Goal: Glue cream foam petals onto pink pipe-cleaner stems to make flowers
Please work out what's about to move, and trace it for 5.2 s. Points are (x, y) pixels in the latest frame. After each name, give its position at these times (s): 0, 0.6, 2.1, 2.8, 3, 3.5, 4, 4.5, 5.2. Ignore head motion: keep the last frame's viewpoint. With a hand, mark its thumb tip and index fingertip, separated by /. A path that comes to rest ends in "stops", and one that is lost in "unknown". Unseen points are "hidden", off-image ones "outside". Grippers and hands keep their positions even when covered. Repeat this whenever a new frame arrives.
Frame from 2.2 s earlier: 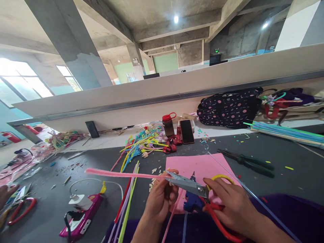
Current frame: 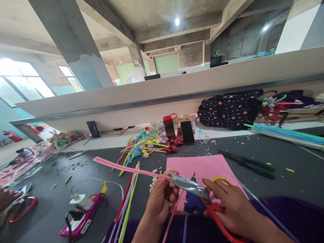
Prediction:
pink pipe-cleaner stem with cream flower: (136, 171) (133, 172) (136, 175) (138, 171) (136, 172) (145, 168) (145, 169) (142, 172) (142, 171)
left hand: (170, 173)/(176, 176) (170, 173)/(175, 175) (172, 175)/(177, 176) (173, 174)/(176, 177) (174, 176)/(176, 176) (176, 176)/(177, 186) (180, 178)/(182, 181) (180, 177)/(179, 185) (178, 175)/(182, 183)
right hand: (209, 208)/(204, 181) (208, 211)/(204, 184) (208, 210)/(203, 184) (209, 212)/(202, 185) (208, 217)/(201, 187) (206, 210)/(204, 182) (207, 211)/(203, 183) stops

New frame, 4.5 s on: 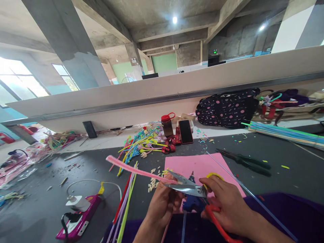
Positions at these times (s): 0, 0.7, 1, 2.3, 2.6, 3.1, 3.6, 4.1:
scissors with red and yellow handles: (205, 193) (205, 193) (205, 194) (207, 186) (195, 181) (202, 179) (203, 179) (205, 191)
pink pipe-cleaner stem with cream flower: (140, 172) (140, 171) (138, 175) (149, 170) (154, 167) (165, 161) (158, 170) (136, 182)
left hand: (178, 176)/(178, 184) (176, 175)/(180, 182) (177, 175)/(180, 183) (179, 176)/(185, 181) (182, 176)/(185, 174) (192, 193)/(191, 176) (190, 190)/(186, 181) (186, 184)/(182, 179)
right hand: (206, 210)/(200, 183) (205, 211)/(201, 183) (205, 211)/(202, 183) (199, 201)/(195, 177) (184, 190)/(183, 171) (191, 189)/(189, 172) (197, 190)/(192, 173) (205, 207)/(201, 179)

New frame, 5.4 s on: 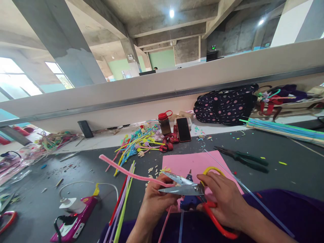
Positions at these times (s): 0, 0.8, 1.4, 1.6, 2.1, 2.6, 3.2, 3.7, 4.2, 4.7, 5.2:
scissors with red and yellow handles: (201, 190) (201, 191) (206, 186) (204, 186) (201, 187) (199, 188) (209, 187) (218, 190) (216, 193) (214, 198) (216, 193)
pink pipe-cleaner stem with cream flower: (136, 177) (142, 170) (147, 169) (151, 166) (146, 163) (146, 162) (153, 164) (186, 182) (184, 180) (184, 180) (182, 179)
left hand: (181, 193)/(180, 185) (183, 195)/(180, 191) (179, 185)/(175, 171) (180, 182)/(178, 174) (179, 188)/(177, 178) (181, 188)/(179, 186) (176, 184)/(173, 173) (193, 196)/(196, 196) (192, 192)/(193, 193) (191, 190)/(192, 194) (190, 189)/(192, 189)
right hand: (200, 204)/(199, 178) (198, 206)/(198, 180) (203, 199)/(198, 179) (203, 199)/(198, 178) (198, 203)/(198, 176) (198, 203)/(198, 178) (202, 198)/(197, 183) (204, 207)/(200, 181) (206, 206)/(200, 182) (206, 209)/(198, 182) (205, 206)/(200, 180)

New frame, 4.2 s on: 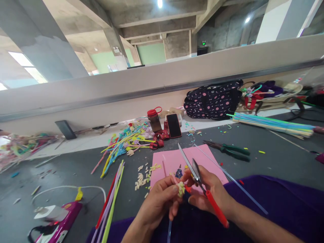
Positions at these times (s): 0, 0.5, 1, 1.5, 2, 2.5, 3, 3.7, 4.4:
scissors with red and yellow handles: (201, 186) (200, 191) (202, 186) (202, 178) (198, 178) (198, 182) (189, 185) (189, 182) (190, 180)
pink pipe-cleaner stem with cream flower: (172, 176) (172, 176) (169, 175) (153, 171) (133, 170) (133, 172) (123, 172) (120, 176) (120, 188)
left hand: (179, 187)/(180, 188) (178, 185)/(180, 189) (177, 185)/(179, 184) (158, 169)/(165, 174) (154, 179)/(158, 171) (158, 183)/(159, 174) (167, 183)/(164, 174) (169, 183)/(165, 177) (157, 181)/(156, 178)
right hand: (192, 200)/(186, 177) (192, 202)/(184, 177) (192, 199)/(187, 175) (192, 189)/(188, 169) (187, 191)/(186, 172) (189, 194)/(186, 174) (192, 190)/(187, 170) (193, 187)/(187, 169) (189, 192)/(187, 171)

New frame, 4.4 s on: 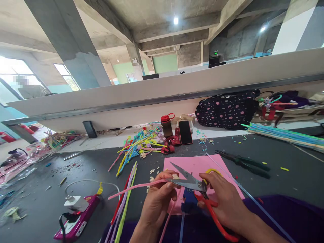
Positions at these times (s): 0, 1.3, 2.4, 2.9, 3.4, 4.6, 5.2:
scissors with red and yellow handles: (204, 188) (204, 190) (204, 190) (204, 190) (204, 191) (205, 192) (214, 187)
pink pipe-cleaner stem with cream flower: (141, 186) (142, 189) (141, 189) (142, 189) (143, 187) (150, 186) (149, 181)
left hand: (174, 183)/(172, 181) (178, 184)/(176, 179) (179, 186)/(177, 180) (179, 185)/(176, 181) (178, 186)/(176, 181) (173, 190)/(170, 183) (169, 178)/(170, 171)
right hand: (202, 200)/(201, 178) (200, 203)/(200, 180) (199, 204)/(201, 179) (200, 205)/(200, 181) (200, 204)/(201, 180) (204, 204)/(200, 183) (207, 195)/(204, 177)

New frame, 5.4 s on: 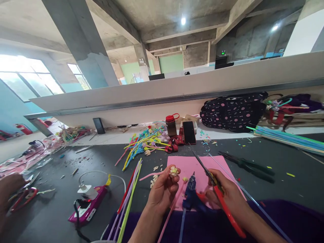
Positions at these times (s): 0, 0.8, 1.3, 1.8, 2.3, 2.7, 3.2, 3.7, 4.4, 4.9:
scissors with red and yellow handles: (216, 184) (235, 181) (232, 183) (211, 179) stops
pink pipe-cleaner stem with cream flower: (156, 174) (174, 180) (173, 181) (188, 205) (195, 183) (194, 176) (196, 186) (192, 162) (191, 155) (189, 155)
left hand: (171, 170)/(173, 168) (176, 171)/(180, 180) (184, 176)/(188, 192) (194, 192)/(195, 213) (178, 169)/(195, 182) (188, 185)/(186, 171) (190, 187)/(189, 180) (179, 173)/(173, 161) (169, 166)/(167, 160) (167, 166)/(165, 160)
right hand: (209, 191)/(206, 177) (235, 185)/(234, 172) (237, 185)/(235, 179) (199, 193)/(193, 192) (201, 183)/(200, 182) (201, 179)/(199, 178) (200, 192)/(200, 191) (192, 162)/(193, 162) (185, 159)/(183, 154) (191, 168)/(190, 165)

